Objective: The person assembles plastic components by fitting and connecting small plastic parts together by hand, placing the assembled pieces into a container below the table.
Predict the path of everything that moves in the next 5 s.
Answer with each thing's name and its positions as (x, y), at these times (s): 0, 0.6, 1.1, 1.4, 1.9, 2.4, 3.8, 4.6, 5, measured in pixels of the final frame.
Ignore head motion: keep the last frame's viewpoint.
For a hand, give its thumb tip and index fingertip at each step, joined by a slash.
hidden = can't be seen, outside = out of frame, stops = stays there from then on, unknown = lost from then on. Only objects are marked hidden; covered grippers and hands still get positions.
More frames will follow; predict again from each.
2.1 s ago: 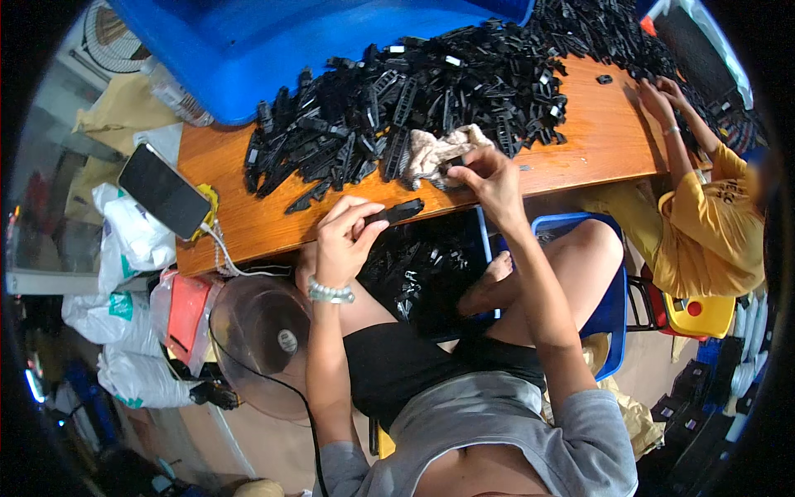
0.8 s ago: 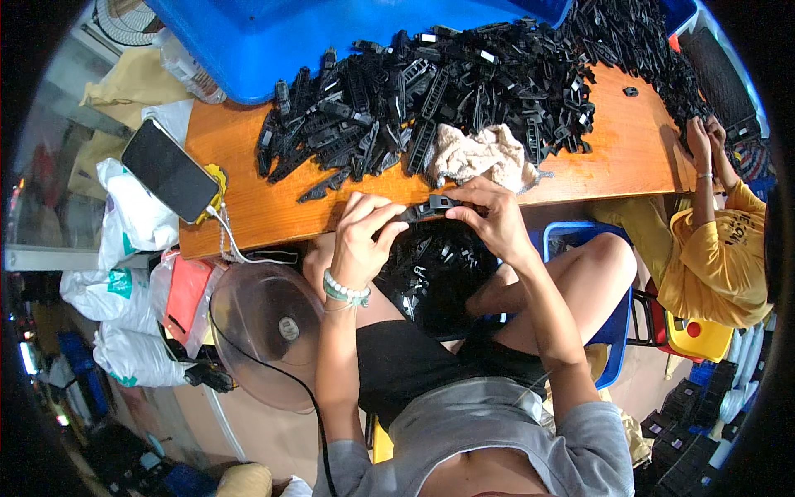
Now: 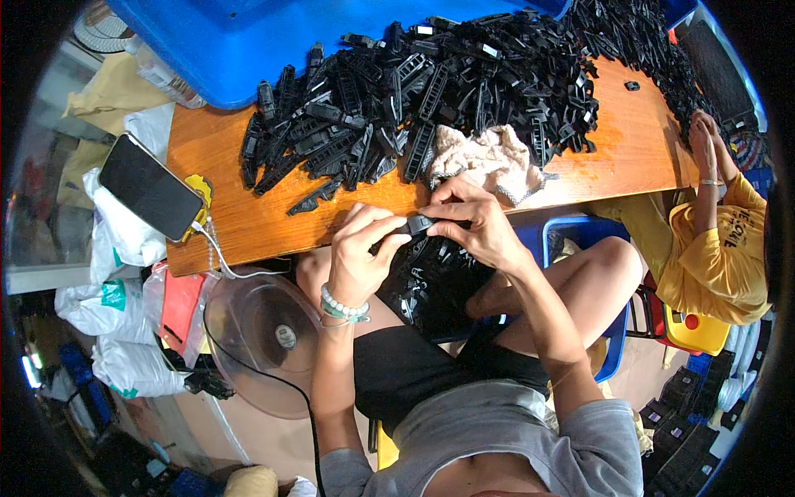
long black plastic part: (419, 152) (419, 152) (410, 149) (410, 154) (386, 213) (381, 230) (409, 212) hidden hidden
small black plastic clip: hidden hidden hidden (529, 134) (447, 188) (463, 191) (424, 204) hidden hidden
long black plastic part: (539, 140) (539, 140) (539, 140) (539, 140) (539, 140) (539, 140) (539, 140) (538, 155) (518, 165)
beige cloth rag: (484, 162) (484, 162) (466, 149) (473, 151) stops
left hand: (404, 235)/(401, 219) (401, 175)/(400, 160) (420, 160)/(399, 152) (410, 168)/(394, 159) (376, 224)/(361, 213) (366, 241)/(352, 222) (402, 217)/(399, 197) (527, 134)/(530, 128) (488, 173)/(492, 153)
right hand: (431, 234)/(424, 212) (463, 223)/(464, 214) (499, 169)/(493, 149) (525, 139)/(526, 123) (468, 193)/(449, 170) (460, 197)/(460, 175) (438, 215)/(432, 194) (547, 167)/(540, 141) (531, 171)/(541, 157)

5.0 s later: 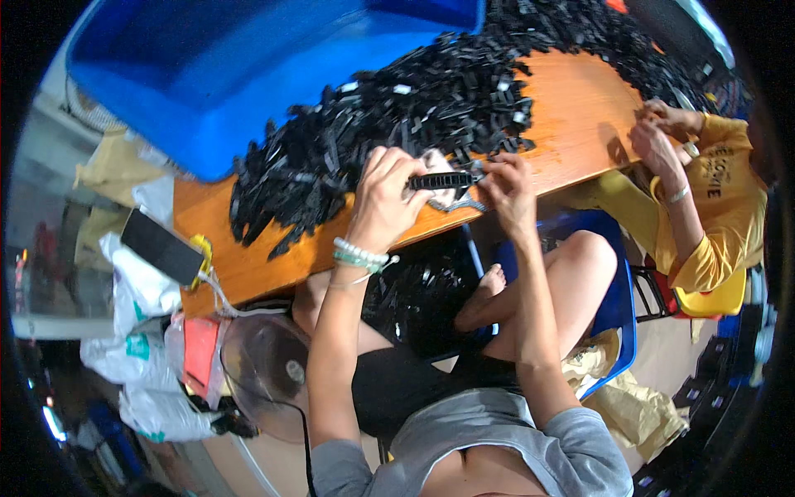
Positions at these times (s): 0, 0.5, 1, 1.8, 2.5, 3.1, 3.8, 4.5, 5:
long black plastic part: (440, 180) (275, 359) (282, 365) (367, 234) (357, 242) hidden hidden hidden hidden
small black plastic clip: (478, 169) (495, 166) (515, 164) (422, 200) (379, 235) hidden hidden hidden hidden
long black plastic part: hidden hidden hidden hidden (295, 240) (301, 225) (322, 256) (321, 281) (381, 240)
small black plastic clip: hidden hidden hidden hidden hidden (471, 172) (473, 174) (384, 222) (400, 214)
left hand: (424, 193)/(419, 176) (278, 372)/(270, 363) (281, 372)/(273, 358) (379, 247)/(375, 220) (361, 248)/(352, 234) (321, 227)/(302, 218) (324, 276)/(307, 271) (322, 298)/(310, 289) (373, 237)/(373, 221)
right hand: (482, 181)/(487, 166) (500, 169)/(501, 160) (527, 171)/(518, 159) (429, 207)/(433, 193) (391, 242)/(384, 225) (424, 245)/(427, 244) (486, 179)/(493, 162) (399, 229)/(397, 211) (414, 225)/(419, 210)

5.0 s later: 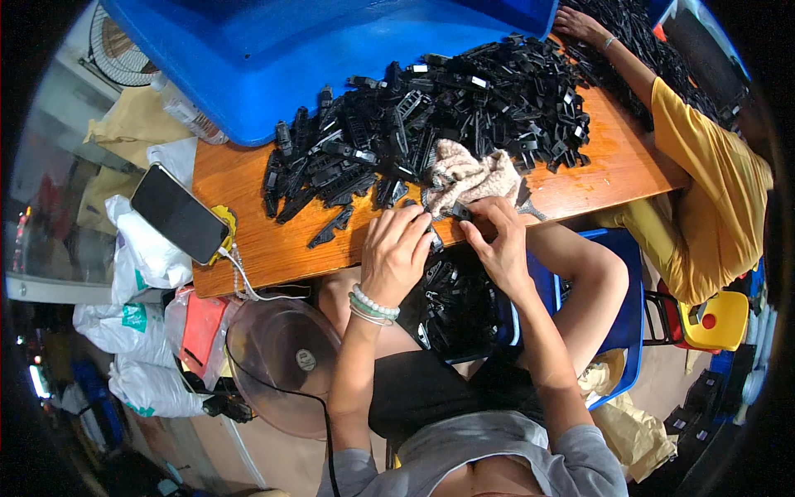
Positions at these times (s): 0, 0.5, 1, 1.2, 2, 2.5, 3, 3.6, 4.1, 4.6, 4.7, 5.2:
small black plastic clip: (458, 212) (461, 224) (444, 234) hidden hidden hidden hidden hidden hidden hidden hidden hidden
long black plastic part: (329, 227) (329, 227) (329, 227) (331, 226) (338, 222) (358, 244) (358, 244) (409, 236) (414, 236) hidden hidden hidden
small black plastic clip: hidden hidden hidden hidden hidden hidden (536, 150) (434, 232) (434, 235) hidden hidden hidden
long black plastic part: hidden hidden hidden hidden hidden hidden hidden hidden hidden hidden (374, 149) (438, 234)
left hand: (423, 234)/(427, 216) (423, 240)/(416, 226) (430, 245)/(423, 230) (370, 241)/(350, 224) (325, 228)/(317, 221) (352, 253)/(343, 243) (352, 254)/(341, 243) (398, 246)/(392, 232) (404, 248)/(400, 235) (398, 161)/(373, 153) (393, 139)/(370, 138) (425, 241)/(422, 224)
right hand: (465, 225)/(473, 210) (472, 234)/(469, 213) (456, 244)/(451, 224) (454, 267)/(452, 251) (496, 105)/(491, 96) (539, 105)/(538, 100) (533, 155)/(530, 142) (457, 234)/(454, 218) (451, 244)/(445, 226) (474, 247)/(473, 240) (518, 189)/(519, 186) (540, 171)/(545, 166)

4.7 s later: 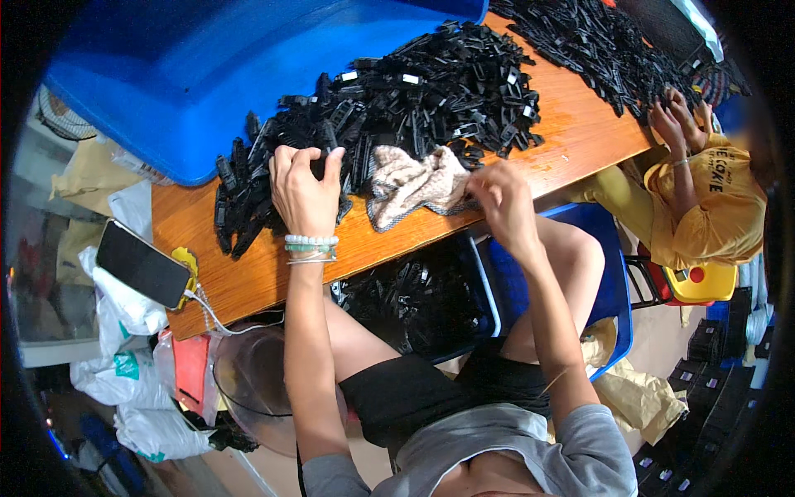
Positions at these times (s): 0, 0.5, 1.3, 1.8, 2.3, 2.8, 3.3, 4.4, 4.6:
long black plastic part: (318, 166) (395, 242) (394, 246) (404, 239) (397, 246) hidden hidden hidden hidden
small black plastic clip: hidden (495, 150) (419, 241) (428, 224) (410, 243) hidden hidden hidden hidden
long black plastic part: hidden hidden hidden hidden hidden (319, 190) (286, 330) (380, 258) (381, 260)
small black plastic clip: hidden hidden (484, 167) (484, 167) (484, 167) (481, 166) (452, 193) (394, 251) (390, 256)
left hand: (336, 152)/(312, 155) (383, 251)/(377, 235) (384, 253)/(379, 238) (386, 248)/(383, 236) (394, 250)/(388, 238) (324, 191)/(330, 208) (275, 345)/(294, 336) (374, 266)/(368, 253) (387, 269)/(379, 250)
right hand: (473, 182)/(473, 179) (495, 160)/(500, 154) (423, 257)/(416, 229) (430, 244)/(422, 222) (417, 257)/(408, 234) (490, 176)/(487, 159) (459, 196)/(455, 174) (412, 258)/(400, 236) (408, 267)/(395, 245)

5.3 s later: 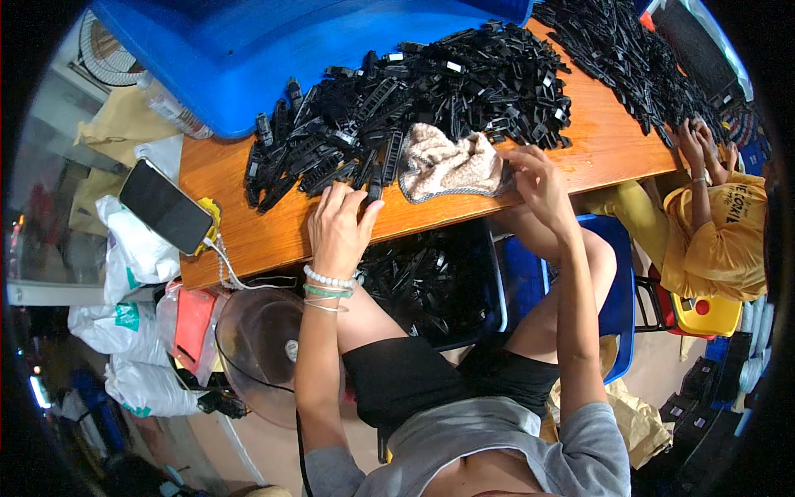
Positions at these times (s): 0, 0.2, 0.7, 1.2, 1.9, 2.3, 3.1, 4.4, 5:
long black plastic part: (374, 184) (349, 201) (291, 360) (404, 216) (402, 216) (399, 219) hidden hidden hidden
small black plastic clip: hidden (502, 172) (493, 175) (431, 190) (427, 206) (411, 216) hidden hidden hidden
long black plastic part: (391, 155) (391, 155) (391, 155) (391, 155) (391, 155) (391, 155) (395, 217) (422, 212) hidden
small black plastic clip: hidden hidden hidden hidden hidden hidden (504, 139) (441, 209) hidden
left hand: (373, 202)/(361, 194) (342, 214)/(336, 208) (296, 360)/(295, 358) (385, 226)/(381, 215) (381, 225)/(381, 212) (389, 226)/(390, 214) (380, 221)/(385, 205) (401, 219)/(400, 206) (366, 182)/(354, 175)
right hand: (515, 177)/(504, 156) (506, 185)/(496, 163) (494, 177)/(492, 163) (452, 206)/(444, 185) (438, 213)/(433, 202) (424, 222)/(418, 207) (505, 147)/(508, 136) (453, 217)/(443, 202) (498, 189)/(496, 186)

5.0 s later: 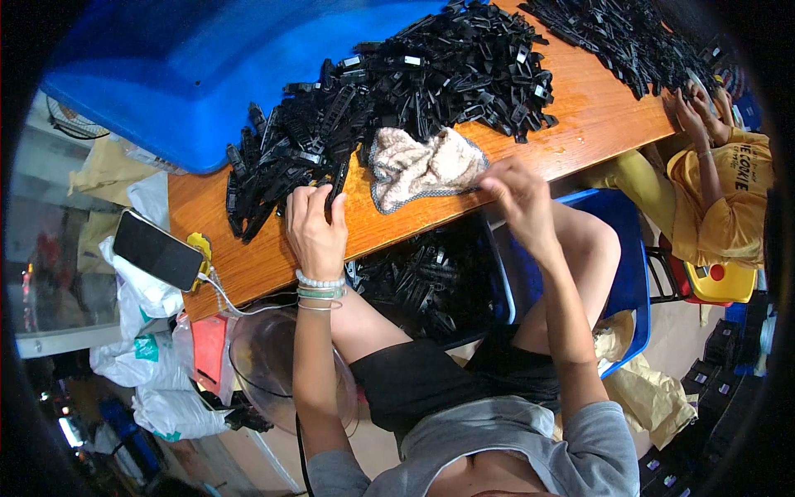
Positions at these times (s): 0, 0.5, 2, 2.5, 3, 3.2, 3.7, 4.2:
long black plastic part: (335, 184) (293, 292) (388, 220) (368, 227) (372, 227) (369, 229) (382, 228) (384, 230)
small black plastic clip: hidden (522, 140) (436, 175) (406, 201) (403, 215) (405, 214) (402, 212) (401, 225)
left hand: (343, 197)/(330, 193) (283, 309)/(280, 295) (390, 229)/(376, 206) (378, 234)/(370, 213) (355, 239)/(354, 216) (354, 243)/(352, 223) (367, 239)/(364, 219) (375, 239)/(369, 220)
right hand: (479, 186)/(477, 182) (525, 146)/(524, 137) (442, 184)/(430, 166) (413, 211)/(411, 192) (416, 223)/(410, 198) (417, 224)/(408, 203) (416, 215)/(409, 197) (415, 235)/(406, 215)

